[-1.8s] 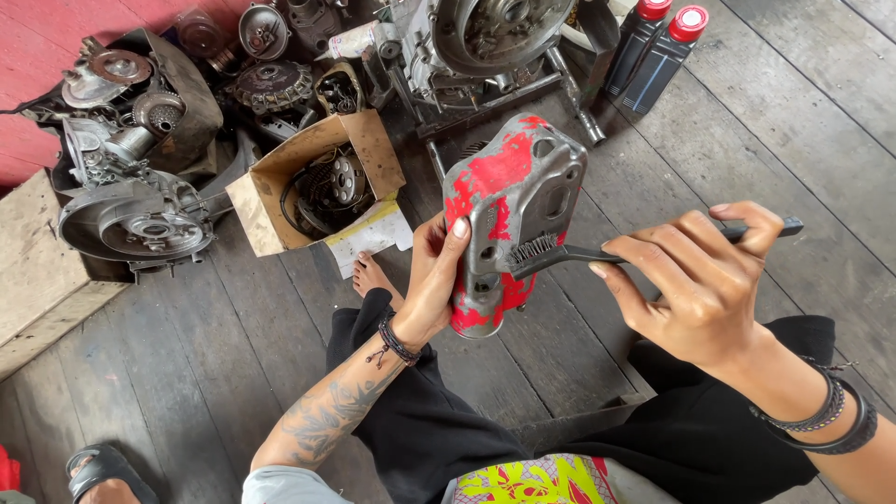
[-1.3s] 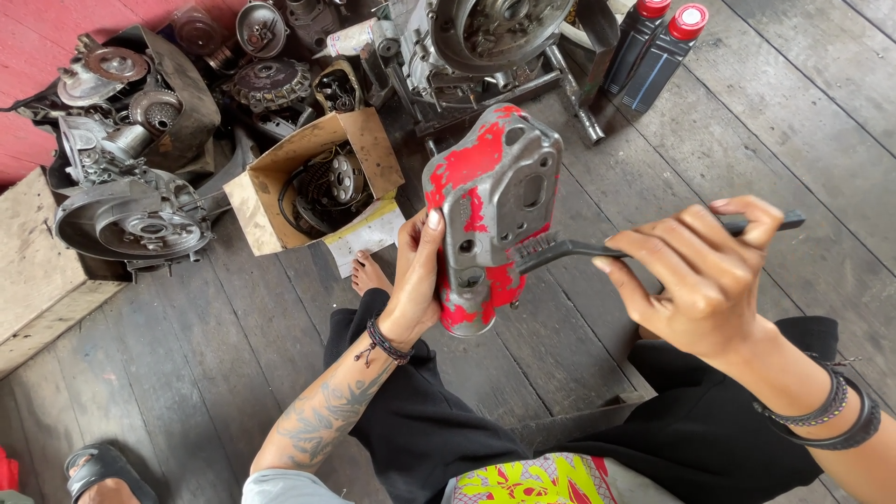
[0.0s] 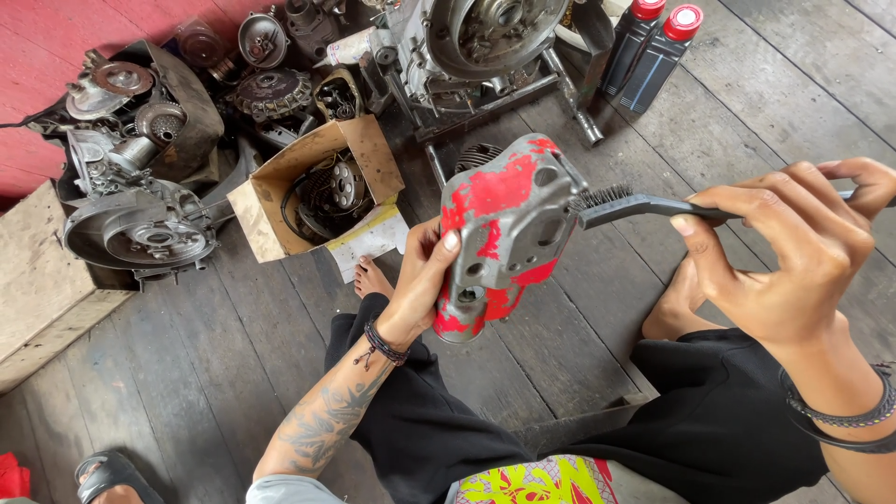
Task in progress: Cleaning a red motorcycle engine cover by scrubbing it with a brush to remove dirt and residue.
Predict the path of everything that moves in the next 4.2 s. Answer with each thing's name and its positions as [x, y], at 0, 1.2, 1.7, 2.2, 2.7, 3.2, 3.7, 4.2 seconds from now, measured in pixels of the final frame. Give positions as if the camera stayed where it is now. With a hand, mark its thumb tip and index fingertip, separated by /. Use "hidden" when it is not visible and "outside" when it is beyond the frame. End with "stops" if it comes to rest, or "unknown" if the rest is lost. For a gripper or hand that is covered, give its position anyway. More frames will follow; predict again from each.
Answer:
red and gray metal engine cover: [504, 235] [502, 241] [493, 239] [493, 250] [467, 265] [478, 261] [501, 275] [499, 276]
black-handled wire brush: [735, 211] [629, 244] [625, 244] [575, 273] [555, 238] [536, 269] [596, 243] [588, 257]
left hand: [459, 237]/[472, 245] [472, 236]/[480, 228] [467, 228]/[473, 227] [472, 238]/[476, 233] [444, 254]/[450, 253] [449, 245]/[456, 249] [465, 249]/[472, 258] [463, 250]/[473, 259]
right hand: [685, 203]/[696, 216] [597, 251]/[601, 245] [617, 252]/[629, 241] [575, 281]/[579, 273] [552, 246]/[561, 247] [539, 275]/[547, 273] [597, 248]/[605, 251] [585, 262]/[595, 267]

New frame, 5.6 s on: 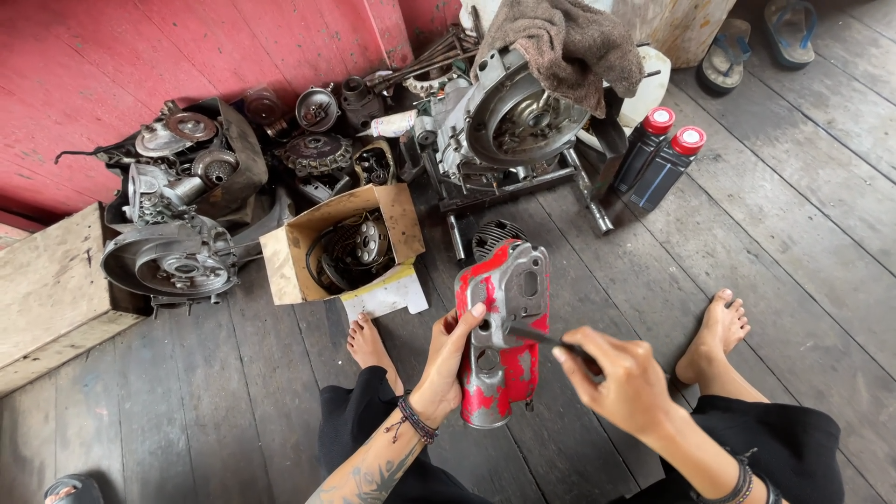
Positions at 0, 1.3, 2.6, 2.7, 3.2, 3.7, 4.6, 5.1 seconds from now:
black-handled wire brush: [560, 346] [569, 335] [578, 330] [581, 326] [574, 333] [560, 353] stops
left hand: [478, 311]/[484, 318] [486, 311]/[491, 307] [482, 329]/[484, 325] stops
right hand: [566, 350]/[567, 342] [579, 338]/[584, 348] [579, 331]/[587, 339] [584, 328]/[589, 337] [576, 338]/[584, 347] [562, 358]/[574, 365] stops

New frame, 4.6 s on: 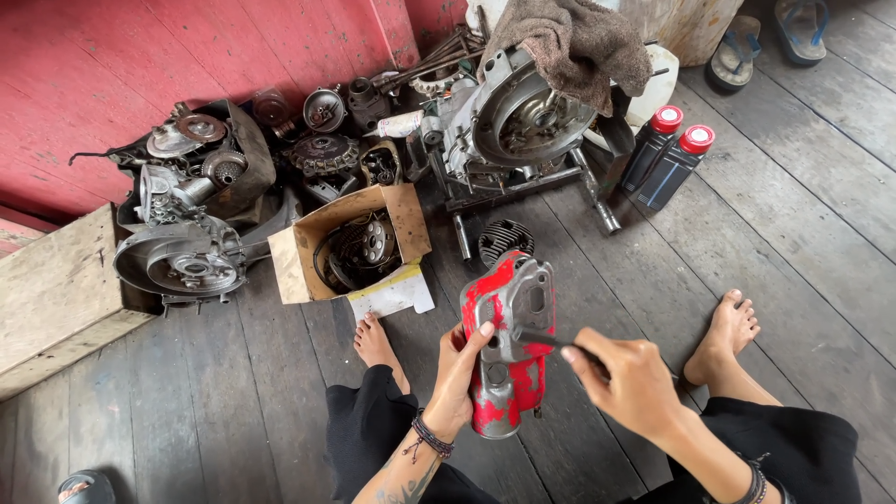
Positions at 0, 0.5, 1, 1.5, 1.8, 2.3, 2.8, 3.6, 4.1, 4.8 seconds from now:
black-handled wire brush: [568, 346] [565, 349] [562, 352] [561, 353] [572, 341] [557, 360] [565, 344] [573, 342] [564, 349] [604, 312]
left hand: [488, 329]/[491, 327] [489, 330]/[494, 330] [493, 331]/[496, 331] [491, 329]/[494, 330] [487, 330]/[492, 330] [487, 330]/[490, 330] [485, 329]/[485, 322] [476, 324]/[478, 317] [472, 324]/[474, 319] [490, 331]/[496, 329]
right hand: [571, 352]/[581, 360] [568, 353]/[578, 364] [567, 358]/[575, 364] [564, 358]/[572, 365] [574, 346]/[583, 353] [562, 365]/[571, 370] [570, 348]/[579, 357] [578, 344]/[586, 350] [569, 353]/[581, 360] [611, 315]/[616, 325]

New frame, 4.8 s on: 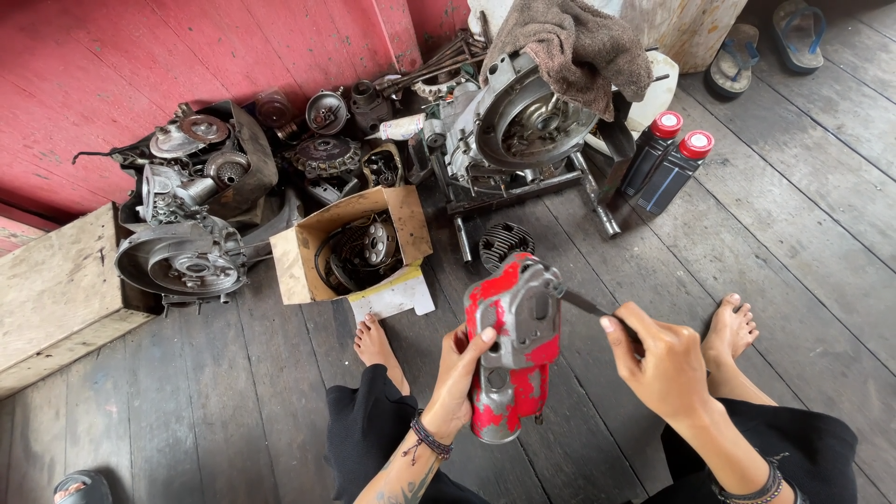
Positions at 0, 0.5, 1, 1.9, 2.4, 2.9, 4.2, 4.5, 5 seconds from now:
black-handled wire brush: [605, 316] [586, 333] [556, 351] [552, 359] [551, 358] [555, 353] [590, 327] [559, 358] [557, 357]
left hand: [491, 334]/[496, 332] [504, 343]/[500, 337] [500, 332]/[496, 323] [496, 333]/[491, 324] [460, 321]/[465, 320] [463, 315]/[484, 335] [480, 326]/[482, 325] [469, 324]/[473, 324] [467, 324]/[472, 324]
right hand: [611, 319]/[616, 329] [592, 337]/[596, 345] [564, 355]/[571, 362] [556, 363]/[569, 368] [559, 362]/[569, 368] [562, 357]/[572, 363] [594, 330]/[601, 341] [562, 363]/[573, 371] [560, 362]/[571, 368]

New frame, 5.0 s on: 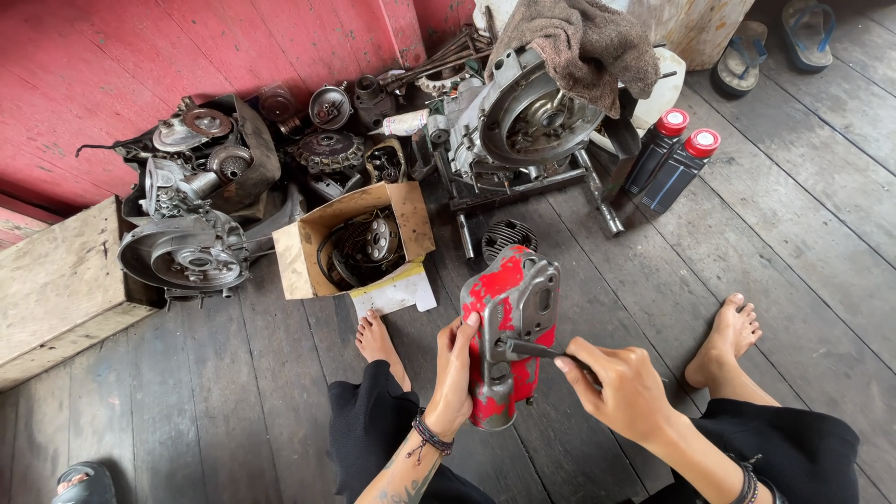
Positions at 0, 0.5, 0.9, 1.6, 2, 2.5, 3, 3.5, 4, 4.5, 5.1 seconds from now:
black-handled wire brush: [560, 356] [561, 359] [562, 358] [589, 327] [598, 320] [600, 321] [596, 326] [562, 356] [567, 355] [588, 337] [592, 330]
right hand: [563, 361]/[574, 367] [565, 366]/[573, 371] [569, 363]/[577, 368] [591, 331]/[595, 342] [600, 325]/[606, 333] [603, 327]/[609, 335] [602, 329]/[606, 337] [565, 358]/[575, 366] [571, 359]/[581, 367] [592, 340]/[599, 348] [594, 334]/[600, 344]

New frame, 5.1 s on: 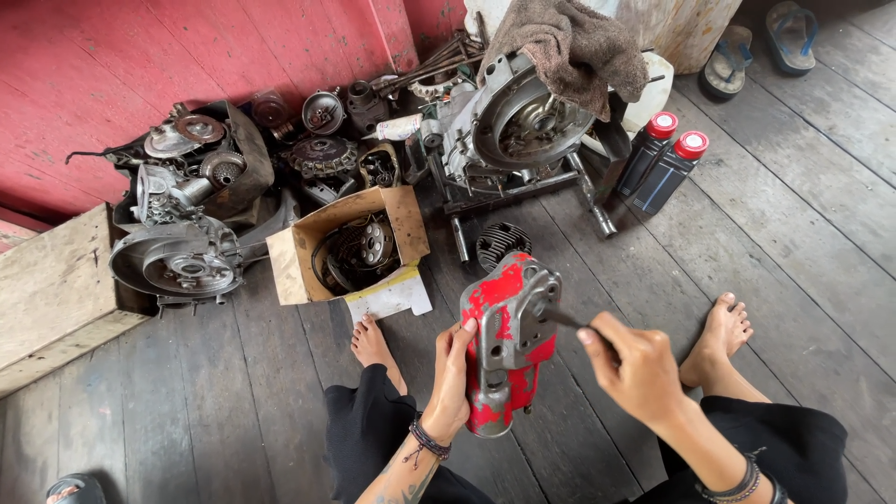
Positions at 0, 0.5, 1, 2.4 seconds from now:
red and gray metal engine cover: [507, 342] [503, 341] [502, 339] [485, 319]
black-handled wire brush: [584, 328] [567, 344] [562, 349] [578, 338]
left hand: [466, 325]/[471, 325] [463, 323]/[469, 325] [460, 323]/[468, 324] [409, 307]/[463, 297]
right hand: [586, 331]/[591, 340] [571, 348]/[579, 357] [563, 353]/[573, 362] [565, 343]/[542, 331]

